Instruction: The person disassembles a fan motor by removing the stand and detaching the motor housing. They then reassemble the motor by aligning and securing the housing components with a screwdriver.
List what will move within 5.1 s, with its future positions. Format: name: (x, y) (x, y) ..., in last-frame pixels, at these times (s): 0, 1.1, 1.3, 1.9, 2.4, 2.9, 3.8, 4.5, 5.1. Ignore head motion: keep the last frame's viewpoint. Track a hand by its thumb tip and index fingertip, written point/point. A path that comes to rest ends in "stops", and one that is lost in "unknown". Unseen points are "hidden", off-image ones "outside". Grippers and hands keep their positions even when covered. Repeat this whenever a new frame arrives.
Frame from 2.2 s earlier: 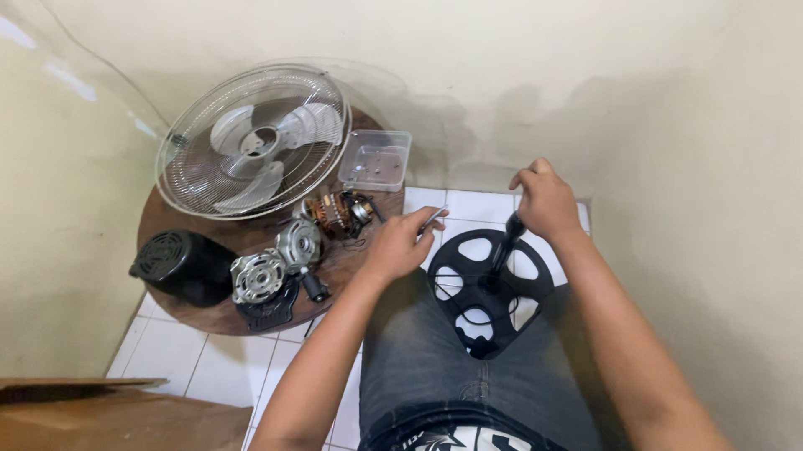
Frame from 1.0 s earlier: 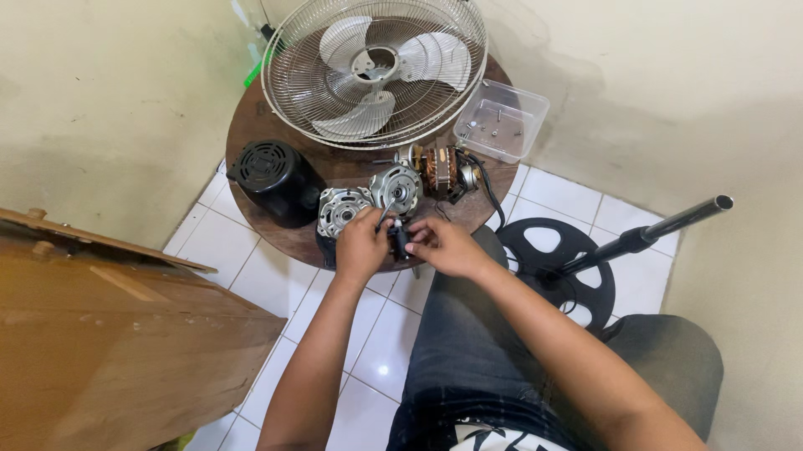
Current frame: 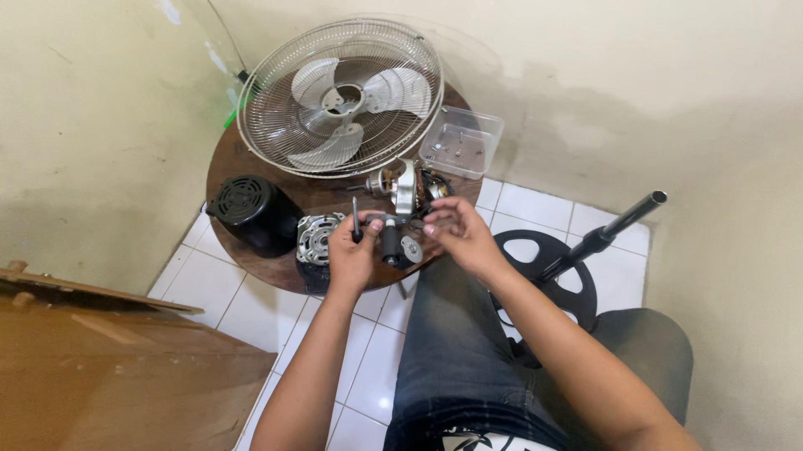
metal motor housing with black neck joint: (401, 213) (483, 246) (458, 240) (413, 240) (397, 219) (398, 219) (400, 217) (396, 213) (391, 213)
black-handled screwdriver: (356, 225) (424, 261) (405, 258) (369, 214) (355, 217) (362, 235) (364, 211) (369, 204) hidden
left hand: (381, 219)/(383, 216) (450, 218)/(451, 223) (425, 215)/(433, 211) (390, 210)/(388, 217) (358, 230)/(345, 206) (368, 245)/(356, 222) (384, 217)/(364, 197) (387, 211)/(370, 190) (385, 211)/(378, 196)
right hand: (427, 231)/(432, 205) (494, 272)/(491, 197) (472, 269)/(460, 195) (416, 257)/(402, 211) (396, 229)/(397, 200) (401, 228)/(410, 186) (413, 206)/(413, 185) (392, 235)/(401, 200) (388, 235)/(396, 210)

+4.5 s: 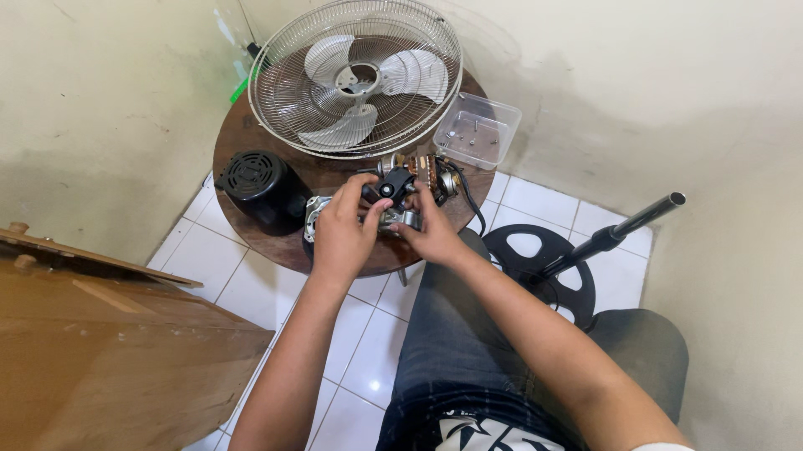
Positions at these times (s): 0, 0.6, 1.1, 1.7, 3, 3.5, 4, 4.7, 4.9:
left hand: (389, 202)/(373, 179) (387, 203)/(381, 186) (371, 206)/(360, 196) (387, 206)/(369, 192) (373, 218)/(361, 210) (368, 214)/(365, 212) (367, 222)/(359, 223) (363, 223)/(358, 221) (361, 226)/(357, 222)

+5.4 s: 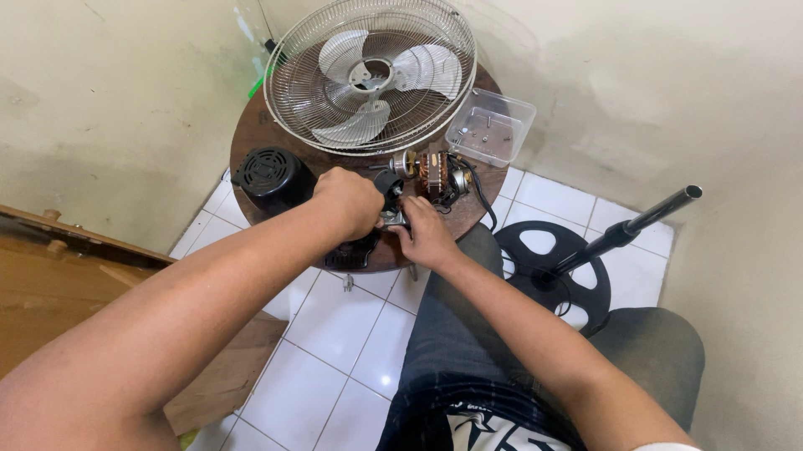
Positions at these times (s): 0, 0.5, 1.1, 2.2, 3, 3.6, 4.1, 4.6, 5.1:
metal motor housing with black neck joint: (391, 203) (391, 205) (396, 210) (403, 203) (415, 206) (422, 193) (422, 191) (415, 193) (408, 192)
left hand: (375, 229)/(359, 213) (378, 219)/(358, 207) (387, 202)/(379, 184) (396, 208)/(371, 195) (408, 202)/(398, 189) (404, 194)/(407, 171) (401, 194)/(410, 169) (394, 189)/(401, 167) (390, 198)/(399, 173)
right hand: (394, 228)/(399, 200) (394, 227)/(396, 197) (394, 225)/(404, 206) (399, 227)/(409, 207) (405, 223)/(412, 203) (412, 217)/(420, 196) (410, 215)/(419, 189) (409, 216)/(420, 193) (401, 215)/(410, 190)

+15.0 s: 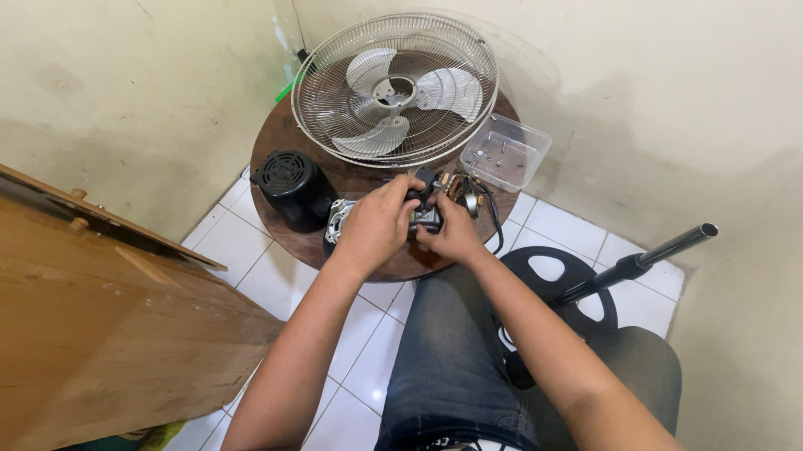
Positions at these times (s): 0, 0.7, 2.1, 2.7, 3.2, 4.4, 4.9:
left hand: (415, 204)/(416, 186) (427, 199)/(420, 188) (413, 203)/(423, 170) (423, 199)/(424, 187) (422, 204)/(427, 184) (431, 201)/(419, 188) (417, 198)/(422, 176)

